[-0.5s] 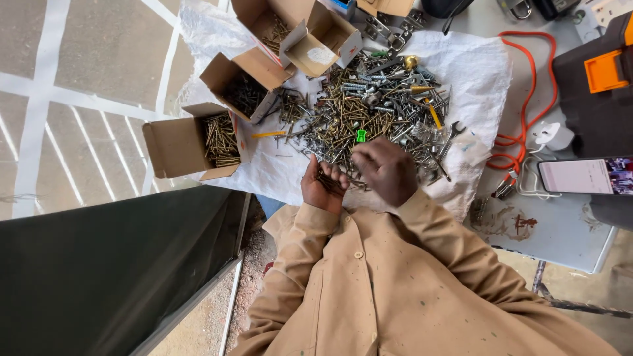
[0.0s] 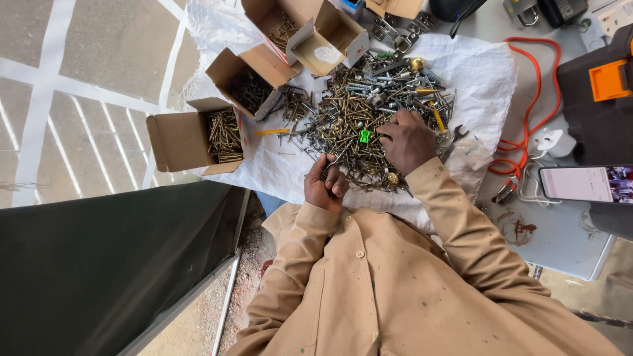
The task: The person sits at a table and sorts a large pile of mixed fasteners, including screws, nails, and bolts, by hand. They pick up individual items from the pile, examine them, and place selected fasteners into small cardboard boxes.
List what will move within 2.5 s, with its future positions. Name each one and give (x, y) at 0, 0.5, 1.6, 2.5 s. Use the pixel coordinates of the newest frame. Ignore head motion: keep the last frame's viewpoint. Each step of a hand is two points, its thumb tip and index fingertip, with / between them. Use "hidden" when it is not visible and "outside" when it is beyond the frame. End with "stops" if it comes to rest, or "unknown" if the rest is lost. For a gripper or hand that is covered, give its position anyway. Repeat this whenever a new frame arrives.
left hand: (321, 156)/(333, 157) (320, 153)/(335, 164) (323, 161)/(334, 158) (329, 161)/(346, 151)
right hand: (383, 137)/(382, 132) (379, 143)/(379, 142) (394, 131)/(391, 124) (373, 147)/(372, 143)

